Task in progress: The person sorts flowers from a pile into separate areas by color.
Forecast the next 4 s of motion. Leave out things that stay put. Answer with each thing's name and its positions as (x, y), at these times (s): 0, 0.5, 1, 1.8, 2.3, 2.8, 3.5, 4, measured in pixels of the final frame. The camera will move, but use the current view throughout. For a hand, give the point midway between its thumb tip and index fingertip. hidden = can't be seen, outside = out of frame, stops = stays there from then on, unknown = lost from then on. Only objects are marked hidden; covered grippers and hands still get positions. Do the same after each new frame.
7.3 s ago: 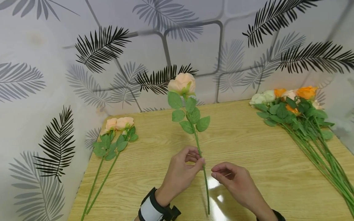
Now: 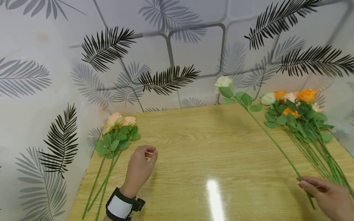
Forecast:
white rose: (257, 122) (239, 122) (227, 121) (206, 124) (201, 126) (197, 127) (186, 133) (179, 138)
left hand: (160, 148) (176, 148) (194, 149) (212, 147) (210, 148) (207, 151) (191, 154) (184, 156)
right hand: (293, 173) (270, 177) (248, 181) (230, 189) (220, 193) (217, 193) (281, 167) (320, 159)

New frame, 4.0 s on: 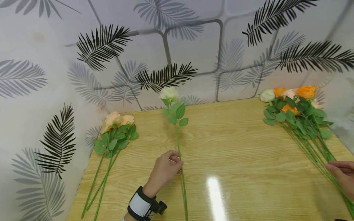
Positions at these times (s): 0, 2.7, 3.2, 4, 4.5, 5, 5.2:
white rose: (178, 136) (168, 148) stops
pink rosebud with dark stem: (315, 128) (315, 128) (314, 126) (313, 123) (295, 122) (266, 127) (254, 129)
left hand: (182, 154) (171, 164) (170, 164) (170, 162) (173, 156) (184, 154) (187, 153)

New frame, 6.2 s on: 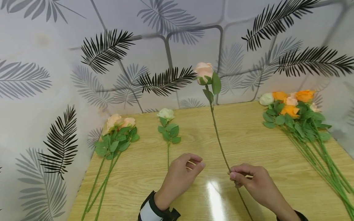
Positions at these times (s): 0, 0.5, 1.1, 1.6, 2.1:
pink rosebud with dark stem: (217, 135) (205, 138) (202, 138) (198, 138) (195, 138)
left hand: (203, 157) (212, 159) (211, 160) (207, 157) (202, 155)
right hand: (226, 169) (218, 176) (214, 177) (215, 173) (241, 162)

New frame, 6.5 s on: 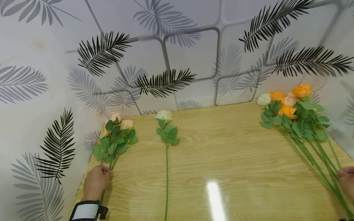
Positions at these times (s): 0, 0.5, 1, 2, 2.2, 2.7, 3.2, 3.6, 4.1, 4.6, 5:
pink rosebud with dark stem: (111, 158) (112, 159) (115, 160) (120, 159) stops
orange rose: hidden hidden (310, 128) (282, 132) (277, 132) (255, 130) (234, 129) (222, 130) (218, 132) (218, 133) (216, 135)
left hand: (117, 167) (117, 168) (118, 170) (135, 156) (148, 150) (183, 150) (215, 154) (228, 158) (229, 159) (226, 160) (224, 161)

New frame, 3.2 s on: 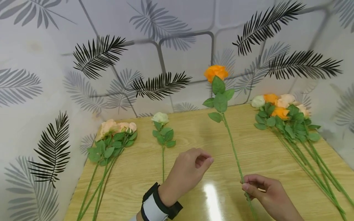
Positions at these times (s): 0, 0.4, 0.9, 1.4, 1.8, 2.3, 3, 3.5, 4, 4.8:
orange rose: (228, 131) (217, 131) (213, 134) (213, 134) (211, 137) (210, 142) (208, 146) (206, 152) stops
left hand: (210, 155) (222, 159) (223, 160) (221, 161) (219, 162) (218, 164) (213, 164) (210, 164) (210, 164) (210, 158)
right hand: (237, 177) (228, 180) (227, 181) (235, 175) (252, 166) (288, 153) (307, 160) (305, 165) (305, 164) (317, 157)

